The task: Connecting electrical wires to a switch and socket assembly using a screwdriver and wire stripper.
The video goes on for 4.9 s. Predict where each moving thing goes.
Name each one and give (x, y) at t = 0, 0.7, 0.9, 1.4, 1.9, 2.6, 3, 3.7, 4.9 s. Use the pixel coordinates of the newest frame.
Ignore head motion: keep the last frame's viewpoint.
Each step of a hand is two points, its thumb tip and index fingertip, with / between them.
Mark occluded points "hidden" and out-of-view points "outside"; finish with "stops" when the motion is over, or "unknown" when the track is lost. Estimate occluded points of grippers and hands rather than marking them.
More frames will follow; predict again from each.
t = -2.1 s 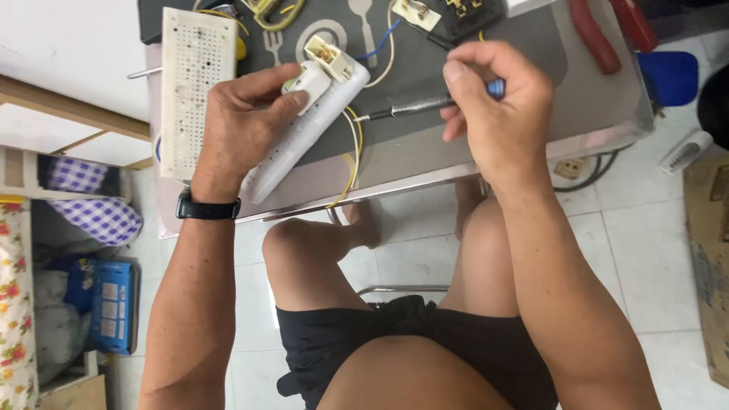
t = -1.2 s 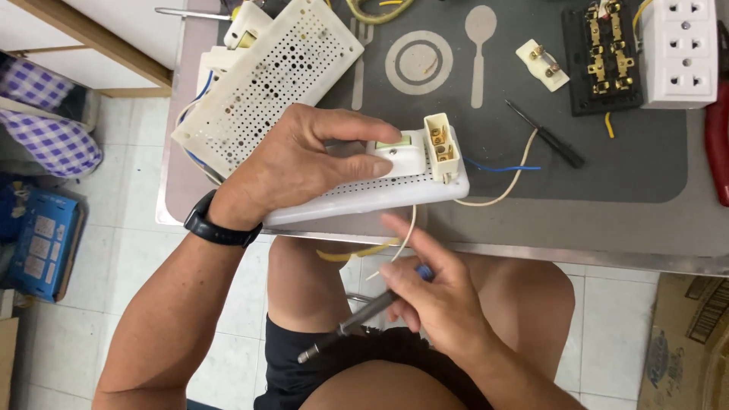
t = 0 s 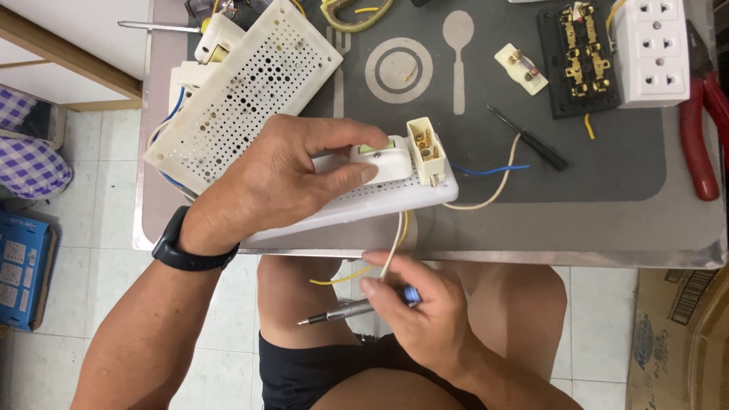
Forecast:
white perforated board with switch, fuse holder and wires: (355, 190) (355, 187) (353, 191) (350, 198) (352, 198) (356, 198) (357, 200) (347, 197) (343, 203)
dark screwdriver with blue cap: (359, 307) (369, 302) (372, 309) (366, 320) (390, 328) (424, 320) (399, 295) (437, 306) (391, 222)
left hand: (373, 169)/(387, 146) (371, 178)/(382, 150) (371, 181)/(381, 155) (374, 179)/(383, 153) (374, 174)/(386, 154) (376, 182)/(387, 157) (382, 197)/(384, 173) (376, 213)/(377, 163) (376, 214)/(379, 170)
right hand: (368, 283)/(365, 261) (392, 272)/(370, 263) (389, 276)/(372, 269) (382, 283)/(381, 238) (397, 300)/(394, 278) (431, 301)/(435, 259) (378, 284)/(388, 222) (440, 301)/(457, 248) (408, 193)/(381, 152)

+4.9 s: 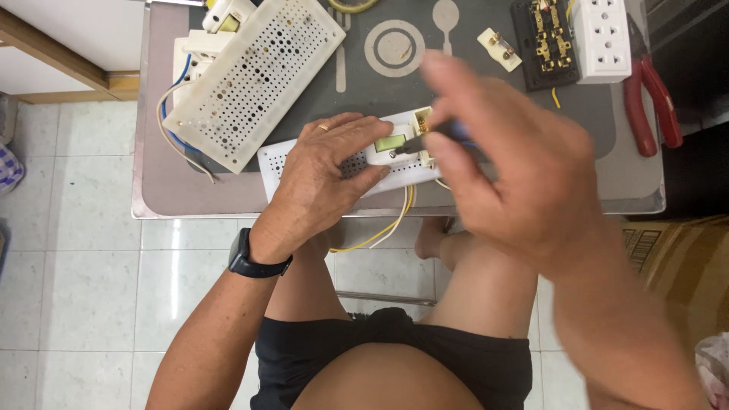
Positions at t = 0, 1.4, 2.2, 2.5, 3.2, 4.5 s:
dark screwdriver with blue cap: (427, 139) hidden (409, 101) (412, 80) (412, 78) (391, 109)
left hand: (385, 171)/(390, 128) (388, 168)/(394, 143) (382, 171)/(393, 122) (383, 171)/(387, 124) (383, 174)/(384, 114) (380, 175)/(377, 102)
right hand: (437, 119)/(429, 69) (364, 89)/(404, 100) (412, 68)/(377, 67) (414, 55)/(379, 53) (409, 60)/(380, 52) (409, 42)/(413, 63)

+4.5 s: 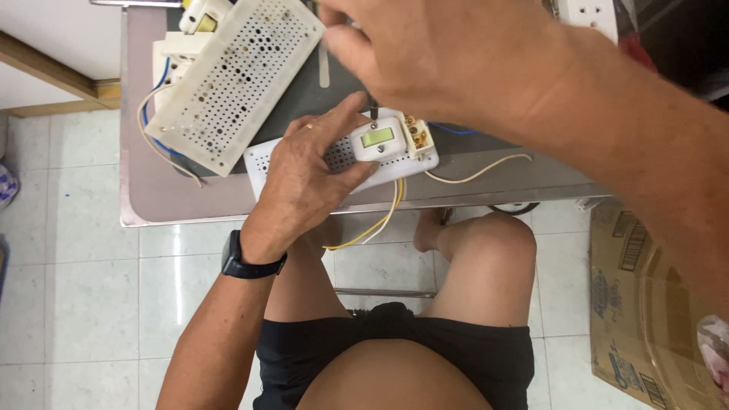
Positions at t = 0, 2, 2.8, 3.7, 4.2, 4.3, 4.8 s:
white perforated board with switch, fuse holder and wires: (342, 158) (371, 161) (377, 160) (385, 163) (386, 167) (385, 170) (393, 166)
dark screwdriver with blue cap: (374, 100) hidden (461, 266) (464, 265) (470, 264) (468, 266) (419, 306)
left hand: (371, 169)/(363, 94) (388, 134)/(387, 112) (398, 132)/(394, 104) (401, 149)/(399, 109) (401, 156)/(407, 121) (400, 159)/(406, 125) (407, 154)/(412, 124)

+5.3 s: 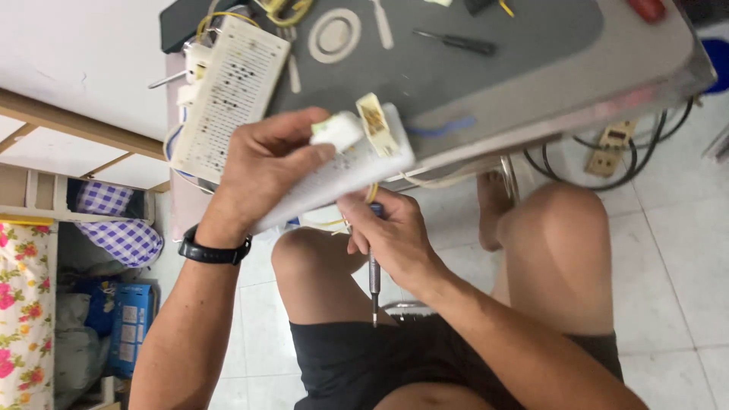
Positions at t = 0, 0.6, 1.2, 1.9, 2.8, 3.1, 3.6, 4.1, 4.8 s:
white perforated board with switch, fuse holder and wires: (326, 171) (321, 167) (321, 168) (326, 167) (329, 169) (326, 172) (311, 178) stops
dark screwdriver with blue cap: (375, 269) (359, 248) (363, 247) (364, 246) (368, 251) (375, 263) (437, 292) (324, 143) (294, 150)
left hand: (336, 159)/(329, 120) (323, 166)/(330, 127) (325, 164)/(329, 124) (334, 159)/(338, 126) (338, 166)/(345, 133) (339, 174)/(345, 143) (339, 179)/(341, 151) stops
right hand: (342, 203)/(336, 207) (336, 199)/(347, 232) (336, 197)/(352, 234) (337, 192)/(337, 206) (342, 195)/(343, 211) (348, 200)/(349, 221) (416, 231)/(408, 204) (324, 85)/(318, 35) (282, 109)/(265, 85)

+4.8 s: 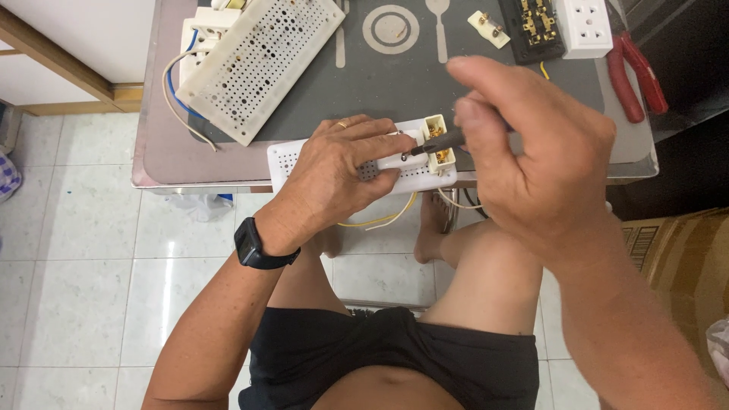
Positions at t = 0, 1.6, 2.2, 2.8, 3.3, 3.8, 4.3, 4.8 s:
dark screwdriver with blue cap: (456, 137) (430, 105) (427, 98) (438, 126) (440, 126) (435, 124) (426, 127) (430, 115)
left hand: (393, 169)/(412, 145) (396, 183)/(405, 141) (376, 200)/(405, 145) stops
right hand: (468, 96)/(457, 68) (439, 87)/(396, 53) (426, 62)/(398, 42) (403, 136)/(477, 113) (429, 134)/(471, 113) (414, 137)/(478, 117) (420, 115)/(464, 86) (428, 109)/(451, 89)

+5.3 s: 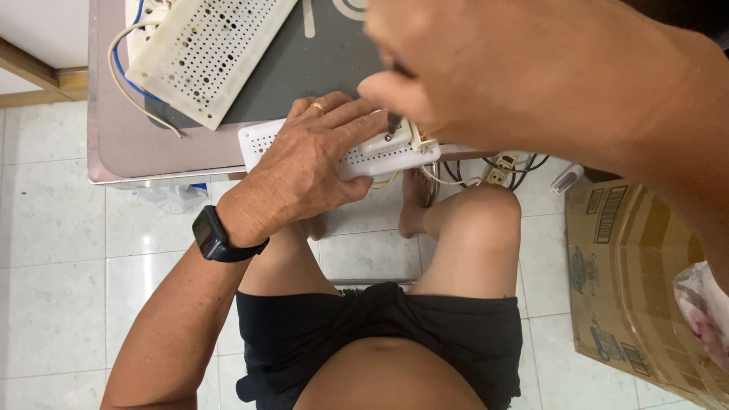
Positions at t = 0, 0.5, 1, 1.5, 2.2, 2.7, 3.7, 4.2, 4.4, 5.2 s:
white perforated board with switch, fuse holder and wires: (339, 142) (343, 141) (345, 144) (349, 144) (348, 144) (359, 100) (383, 109) (384, 106) (383, 108) (391, 109)
dark screwdriver with blue cap: (396, 97) (429, 97) (425, 94) (420, 98) (422, 62) (424, 40) (517, 190) (495, 192) stops
left hand: (362, 177)/(391, 122) (368, 180)/(394, 118) (365, 181)/(395, 120) (364, 180)/(392, 124) (362, 179)/(393, 122) (378, 133)/(403, 63) (398, 99)/(406, 68) (391, 84)/(400, 60) (391, 87)/(400, 60) (395, 101)/(409, 77)
right hand: (457, 53)/(456, 74) (422, 84)/(478, 75) (438, 76)/(475, 80) (415, 76)/(464, 68) (418, 111)/(449, 106) (494, 14)/(488, 31) (543, 172)/(530, 178) (525, 169)/(512, 180) stops

